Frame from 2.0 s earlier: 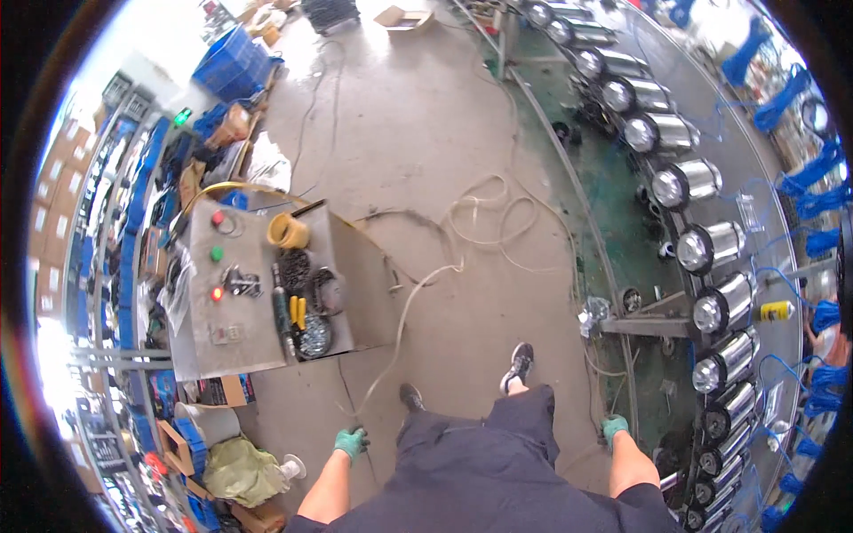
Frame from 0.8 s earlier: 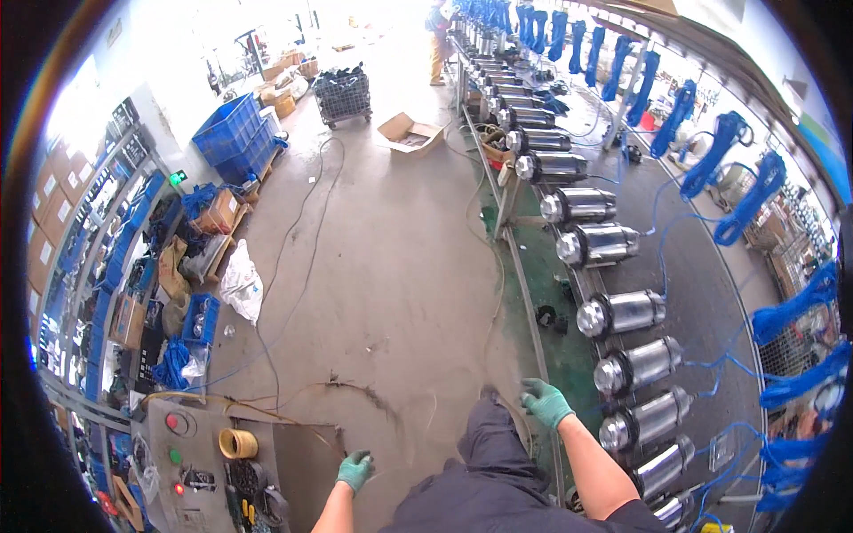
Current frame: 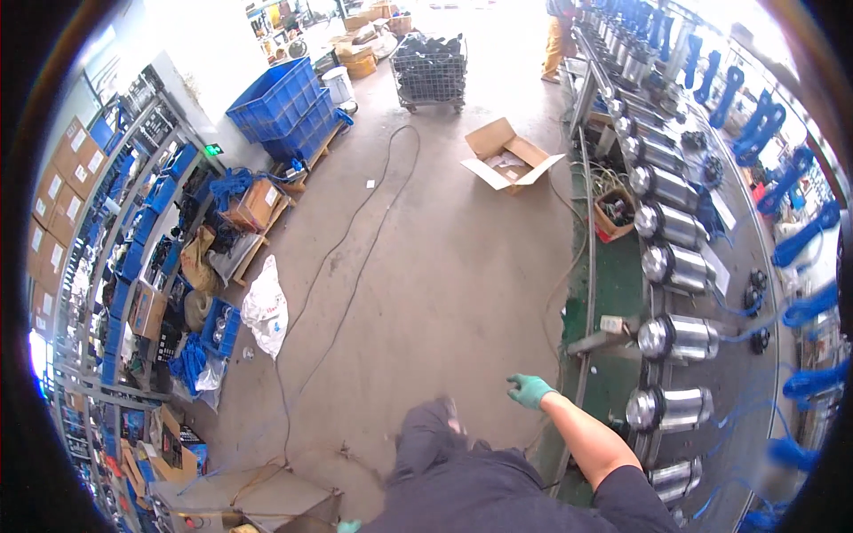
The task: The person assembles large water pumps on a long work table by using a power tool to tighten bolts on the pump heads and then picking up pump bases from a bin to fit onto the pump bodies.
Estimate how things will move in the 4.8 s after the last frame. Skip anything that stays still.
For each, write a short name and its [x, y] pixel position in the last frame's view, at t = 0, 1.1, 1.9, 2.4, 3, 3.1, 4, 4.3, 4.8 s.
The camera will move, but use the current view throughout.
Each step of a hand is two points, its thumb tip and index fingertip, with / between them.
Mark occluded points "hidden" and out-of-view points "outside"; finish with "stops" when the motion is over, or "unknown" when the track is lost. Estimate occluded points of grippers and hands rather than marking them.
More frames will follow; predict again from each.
left hand: [355, 499]/[359, 498] [352, 237]/[354, 243] [408, 71]/[409, 73] [425, 73]/[426, 75] [499, 52]/[502, 53] [490, 61]/[493, 63] [434, 56]/[434, 58] [408, 56]/[407, 57] [403, 53]/[392, 52]
right hand: [509, 392]/[510, 378] [512, 163]/[513, 166] [484, 128]/[488, 134] [503, 93]/[508, 100] [506, 91]/[509, 98] [510, 89]/[514, 96] [497, 133]/[496, 136] [505, 109]/[507, 115] [461, 55]/[463, 57]

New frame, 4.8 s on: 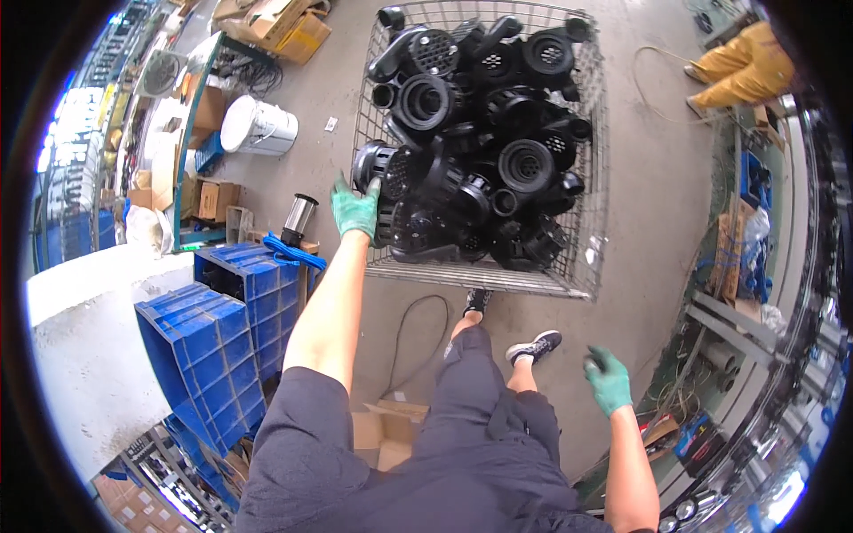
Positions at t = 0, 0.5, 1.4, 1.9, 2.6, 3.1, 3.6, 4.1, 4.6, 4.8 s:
black pump base: [378, 167] [381, 164] [397, 166] [569, 271] [726, 516] [734, 483] stops
black pump base: [457, 191] [436, 168] [622, 411] [546, 518] outside outside [710, 517] stops
left hand: [378, 186]/[338, 175] [393, 186]/[360, 157] [402, 183]/[390, 161] [588, 278]/[584, 248] [730, 509]/[739, 503] [730, 481]/[737, 477] [716, 481]/[721, 476] [534, 481]/[529, 478] [500, 472]/[496, 464] [481, 471]/[475, 462]
right hand: [587, 362]/[588, 346] [425, 177]/[464, 165] [620, 426]/[637, 413] [542, 525]/[541, 522] outside outside [705, 511]/[704, 507] [699, 515]/[700, 510] [687, 481]/[695, 468] [670, 444]/[674, 433]

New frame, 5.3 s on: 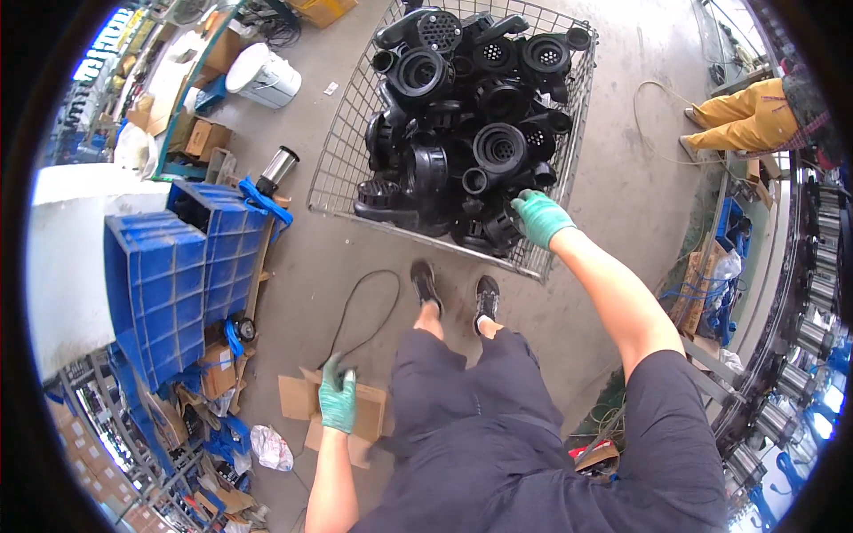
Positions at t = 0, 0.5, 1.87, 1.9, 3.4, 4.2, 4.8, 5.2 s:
black pump base: [498, 148] [499, 157] [567, 467] [562, 483] outside outside outside outside
black pump base: [426, 171] [417, 169] [375, 160] [378, 160] [578, 462] [559, 500] [543, 525] outside
left hand: [349, 374]/[339, 355] [419, 185]/[399, 175] [446, 178]/[447, 185] [449, 181]/[450, 189] [594, 459]/[588, 454] [535, 513]/[530, 508] [558, 524]/[553, 515] outside
right hand: [522, 216]/[518, 207] [515, 161]/[546, 157] [553, 479]/[581, 488] [549, 493]/[575, 504] outside outside outside outside

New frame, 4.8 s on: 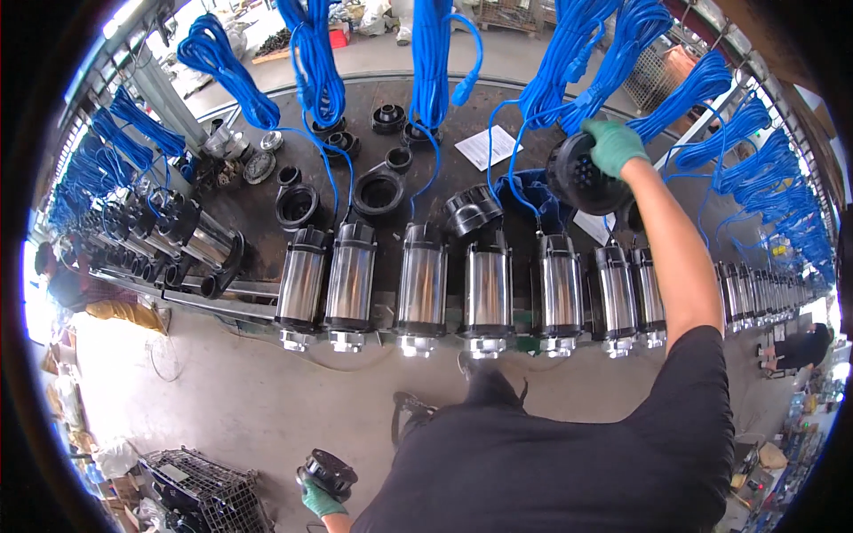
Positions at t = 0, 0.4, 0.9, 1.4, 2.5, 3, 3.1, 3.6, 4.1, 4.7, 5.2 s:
black pump base: [586, 173] [517, 195] [513, 184] stops
black pump base: [328, 474] [324, 442] [586, 236] [592, 208] [572, 205] stops
steel water pump with black base: [203, 237] [203, 237] [203, 237] [203, 237] [203, 237] [203, 237] [203, 237] [203, 237] [228, 229] [206, 225] [187, 228]
left hand: [301, 472]/[312, 466] [297, 464]/[295, 444] [593, 232]/[571, 224] [601, 236]/[595, 224] [271, 341]/[266, 326] [292, 230]/[301, 220] [298, 232]/[303, 225] [252, 266]/[250, 255] [229, 283]/[221, 261] [218, 275]/[208, 259] [222, 278]/[219, 263]
right hand: [599, 145]/[584, 130] [511, 166]/[507, 165] [624, 231]/[619, 216] [652, 374]/[648, 364] [314, 346]/[309, 323] [306, 361]/[302, 328] [303, 361]/[299, 326] [288, 328]/[285, 312] [265, 254]/[275, 253] [242, 244]/[248, 244] [257, 305]/[267, 296]

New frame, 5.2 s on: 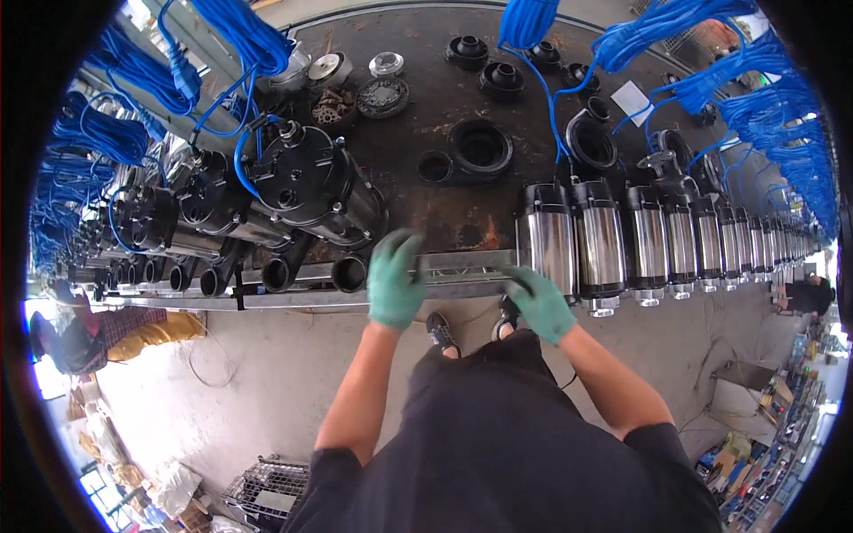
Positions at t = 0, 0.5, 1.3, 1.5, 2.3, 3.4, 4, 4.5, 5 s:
black pump base: [477, 149] [459, 185] [456, 202] [456, 202] [456, 202] [456, 202] [456, 202] [455, 247] [462, 250]
steel pump body with black head: [548, 243] [548, 243] [543, 250] [540, 249] [563, 217] [467, 156] [468, 162] [470, 162] [477, 167]
left hand: [418, 260]/[414, 237] [447, 252]/[446, 245] [518, 237]/[525, 257] [523, 242]/[518, 259] [561, 214]/[521, 171] [451, 166]/[432, 97] [455, 188]/[431, 108] [439, 231]/[420, 187] [455, 234]/[419, 198]
right hand: [510, 287]/[504, 272] [582, 316]/[586, 294] [547, 274]/[573, 252] [536, 264]/[563, 254] [604, 222]/[555, 196] [490, 199]/[490, 119] [486, 208]/[484, 130] [477, 222]/[465, 199] [480, 236]/[472, 191]

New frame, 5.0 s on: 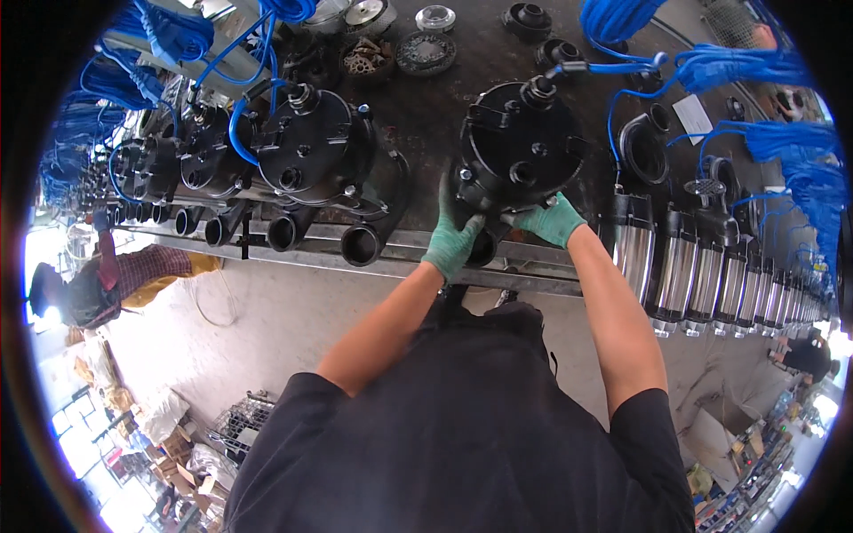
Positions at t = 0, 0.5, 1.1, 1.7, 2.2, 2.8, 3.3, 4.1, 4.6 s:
steel pump body with black head: [518, 153] [505, 151] [494, 154] [514, 162] [501, 170] [509, 165] [510, 154] [505, 155] [480, 143]
left hand: [481, 219]/[449, 172] [493, 227]/[458, 187] [489, 235]/[453, 200] [475, 222]/[442, 195] [471, 220]/[443, 193] [471, 221]/[440, 193] [457, 215]/[452, 157] [484, 219]/[487, 174] [460, 216]/[470, 188]
right hand: [507, 226]/[508, 174] [551, 102]/[550, 76] [532, 106]/[535, 97] [503, 100]/[498, 92] [479, 94]/[488, 96] [492, 98]/[501, 104] [519, 94]/[520, 94] [505, 204]/[498, 188] [505, 233]/[527, 182]

